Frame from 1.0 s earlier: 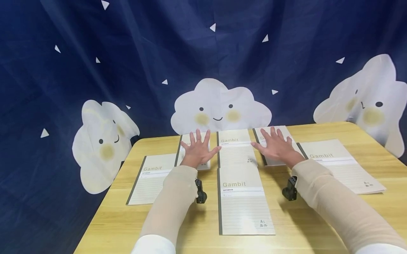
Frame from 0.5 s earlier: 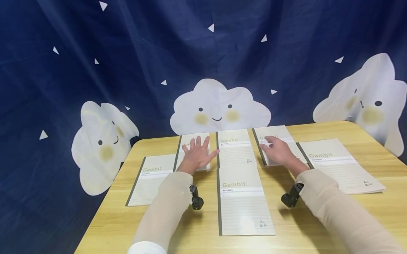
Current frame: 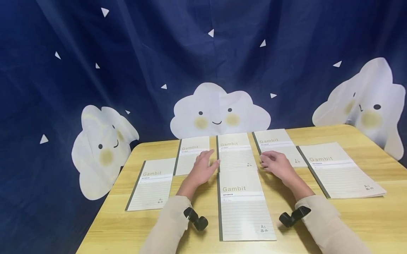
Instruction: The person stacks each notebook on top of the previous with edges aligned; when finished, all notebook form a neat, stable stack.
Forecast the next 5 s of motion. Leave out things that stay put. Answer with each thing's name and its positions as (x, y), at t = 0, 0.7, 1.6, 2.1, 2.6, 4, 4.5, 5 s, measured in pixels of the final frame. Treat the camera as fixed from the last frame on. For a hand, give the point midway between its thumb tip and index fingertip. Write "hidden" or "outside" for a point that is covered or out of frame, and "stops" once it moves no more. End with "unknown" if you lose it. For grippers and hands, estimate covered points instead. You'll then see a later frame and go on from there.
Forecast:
white Gambit notebook: (244, 202) (244, 202) (244, 202) (243, 199) (243, 195) (242, 176) (242, 170) (240, 166)
left hand: (215, 155) (215, 167) (210, 169) (210, 166) (209, 167) (217, 170) stops
right hand: (261, 156) (260, 166) (262, 165) (263, 162) (263, 161) (261, 166) stops

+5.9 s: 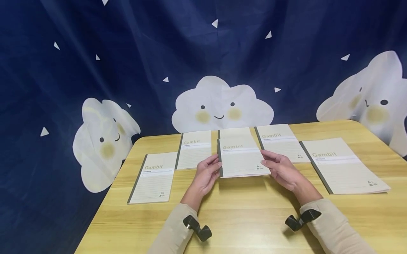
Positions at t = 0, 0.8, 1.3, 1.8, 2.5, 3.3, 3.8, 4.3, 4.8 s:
white Gambit notebook: (242, 156) (240, 147) stops
left hand: (220, 160) (221, 153) (224, 152) (227, 150) (227, 150) (221, 146) (189, 142) (152, 150) (139, 162)
right hand: (261, 157) (258, 150) (254, 149) (250, 149) (248, 150) (245, 146) (236, 148) (217, 155) (196, 166)

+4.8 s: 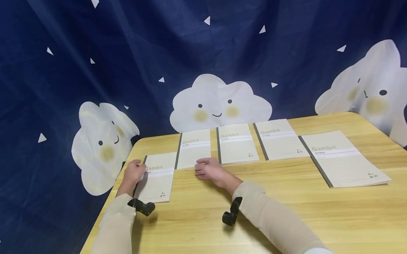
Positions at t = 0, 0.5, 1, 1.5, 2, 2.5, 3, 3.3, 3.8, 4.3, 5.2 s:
white Gambit notebook: (155, 176) (155, 176) (155, 177) (154, 177) (155, 176) (155, 176) (157, 173) (162, 171) (173, 164) (190, 155) (223, 149)
left hand: (138, 164) (138, 164) (138, 164) (137, 165) (136, 166) (136, 167) (136, 164) (142, 163) (151, 158) (166, 151) (197, 147)
right hand: (195, 165) (177, 169) (170, 169) (171, 169) (169, 170) (168, 171) (172, 168) (177, 165) (189, 157) (206, 149) (241, 144)

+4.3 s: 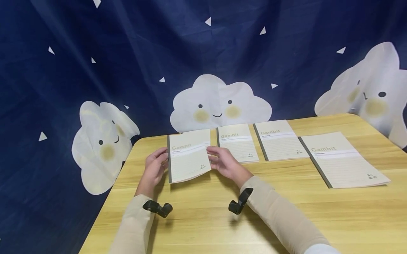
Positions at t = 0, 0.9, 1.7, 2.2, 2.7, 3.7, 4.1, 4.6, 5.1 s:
white Gambit notebook: (189, 155) (222, 149) (232, 147) (234, 145) stops
left hand: (166, 151) (197, 147) (209, 149) (213, 151) (215, 153) (221, 156) (223, 155) (219, 151) (218, 149)
right hand: (206, 149) (240, 144) (252, 149) (255, 148) (257, 146) (251, 150) (251, 152) stops

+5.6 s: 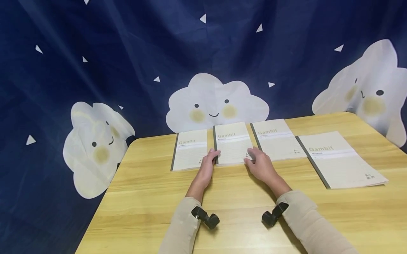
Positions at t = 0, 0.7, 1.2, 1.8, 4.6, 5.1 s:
left hand: (215, 150) (215, 150) (216, 151) (224, 143) (313, 157) (308, 155)
right hand: (246, 155) (247, 155) (249, 152) (270, 140) unknown

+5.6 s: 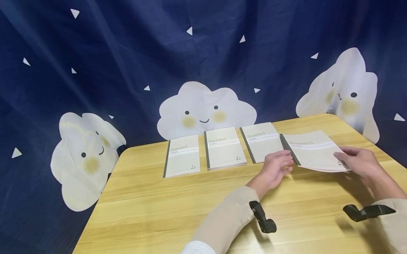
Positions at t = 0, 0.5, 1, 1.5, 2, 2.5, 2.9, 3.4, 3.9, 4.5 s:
white Gambit notebook: (315, 150) (305, 146) (288, 142) (260, 143) (235, 142) (225, 143) (224, 144) stops
left hand: (293, 155) (286, 157) (269, 154) (241, 154) (217, 154) (207, 155) (208, 156) stops
right hand: (339, 151) (327, 146) (307, 142) (282, 145) (255, 144) (243, 144) (241, 147) (237, 152) stops

